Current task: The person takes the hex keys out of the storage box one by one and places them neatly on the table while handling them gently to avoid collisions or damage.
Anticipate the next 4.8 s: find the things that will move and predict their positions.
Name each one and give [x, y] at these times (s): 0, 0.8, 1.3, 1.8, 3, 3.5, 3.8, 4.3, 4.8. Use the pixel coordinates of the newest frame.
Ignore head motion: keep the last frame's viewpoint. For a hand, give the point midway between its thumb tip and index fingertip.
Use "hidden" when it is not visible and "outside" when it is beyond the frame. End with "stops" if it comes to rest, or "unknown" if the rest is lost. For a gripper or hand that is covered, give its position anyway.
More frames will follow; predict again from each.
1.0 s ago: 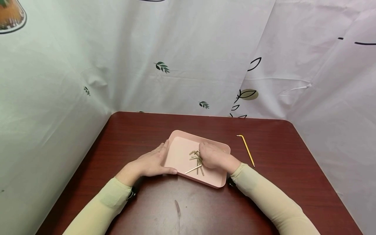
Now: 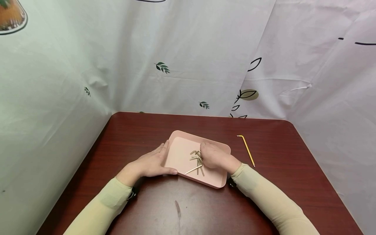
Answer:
small metal hex key: [199, 154] [202, 153] [204, 151] [205, 150] [211, 146] [213, 145] [215, 144] [218, 143] [221, 143]
right hand: [201, 155] [204, 153] [205, 151] [206, 149] [211, 148] [213, 148] [215, 147] [218, 147] [221, 147]

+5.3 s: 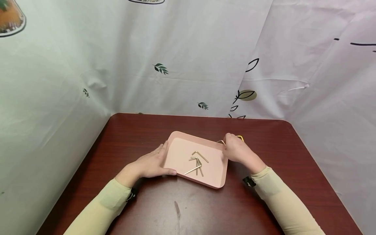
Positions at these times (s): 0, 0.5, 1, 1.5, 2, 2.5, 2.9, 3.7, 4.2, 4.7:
small metal hex key: [224, 143] [228, 143] [232, 142] [235, 141] [239, 141] [243, 140] [246, 140] [249, 141] stops
right hand: [224, 147] [228, 147] [233, 147] [237, 146] [240, 145] [243, 145] [246, 146] [250, 145] [251, 145] [253, 146]

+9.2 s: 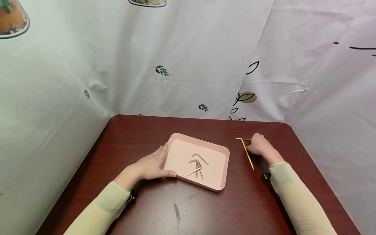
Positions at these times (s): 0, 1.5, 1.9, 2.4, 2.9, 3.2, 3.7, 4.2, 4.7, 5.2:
right hand: [252, 146] [250, 145] [248, 145] [246, 146] [244, 146] [242, 146] [239, 146] [236, 146] [232, 145] [228, 146]

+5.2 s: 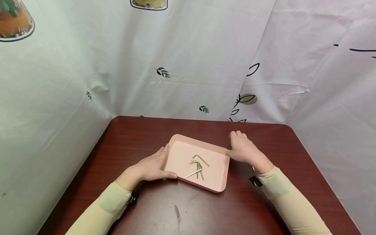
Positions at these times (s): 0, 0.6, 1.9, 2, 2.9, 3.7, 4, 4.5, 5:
right hand: [229, 147] [224, 147] [211, 155] [210, 155] [205, 159] [203, 163] [203, 164] stops

